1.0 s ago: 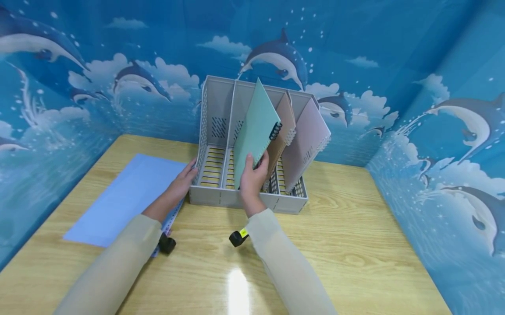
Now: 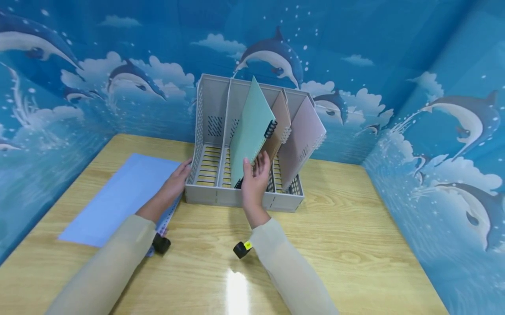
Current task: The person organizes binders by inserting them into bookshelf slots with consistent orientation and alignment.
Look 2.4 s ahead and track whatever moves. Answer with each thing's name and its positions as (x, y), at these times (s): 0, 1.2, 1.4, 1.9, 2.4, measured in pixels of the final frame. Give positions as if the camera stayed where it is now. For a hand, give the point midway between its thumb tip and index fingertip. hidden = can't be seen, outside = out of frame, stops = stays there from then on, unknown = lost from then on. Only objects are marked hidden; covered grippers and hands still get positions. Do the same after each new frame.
right hand: (256, 154) (260, 169) (247, 173) (213, 188) (193, 196)

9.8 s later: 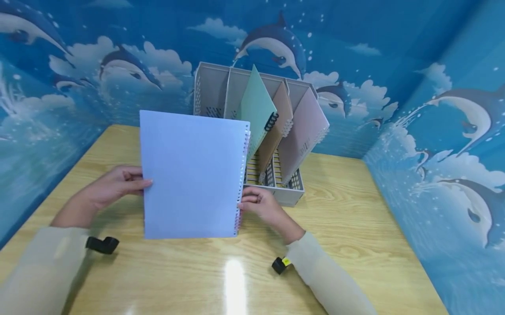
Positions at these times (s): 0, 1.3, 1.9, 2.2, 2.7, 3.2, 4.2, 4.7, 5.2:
light blue binder with pink rings: (194, 175) (205, 182) (211, 183) (212, 183) (213, 181) (216, 181) (229, 168) (239, 155) (245, 147)
left hand: (153, 179) (163, 186) (170, 183) (174, 182) (168, 170) (162, 150) (181, 167) stops
right hand: (238, 202) (243, 190) (246, 195) (247, 195) (248, 196) (248, 193) (262, 190) (271, 180) (275, 174)

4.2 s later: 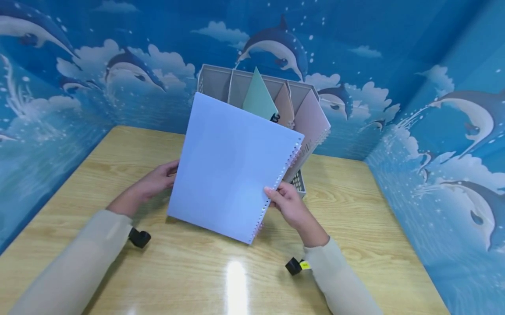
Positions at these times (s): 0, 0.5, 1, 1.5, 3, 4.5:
light blue binder with pink rings: (230, 168) (241, 156) (247, 147) (254, 136) (246, 116) (229, 107)
right hand: (263, 191) (272, 180) (276, 174) (279, 167) (260, 145) (238, 120)

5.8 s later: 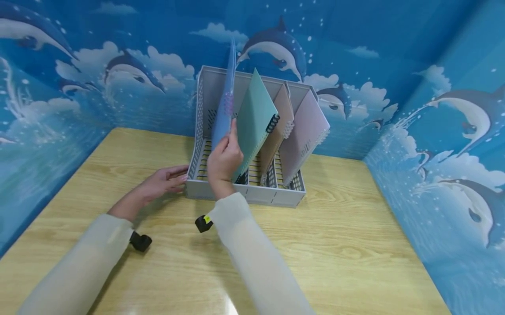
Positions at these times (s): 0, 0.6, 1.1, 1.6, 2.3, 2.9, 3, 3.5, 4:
light blue binder with pink rings: (225, 107) (223, 115) (223, 118) stops
right hand: (231, 126) (229, 134) (225, 137) stops

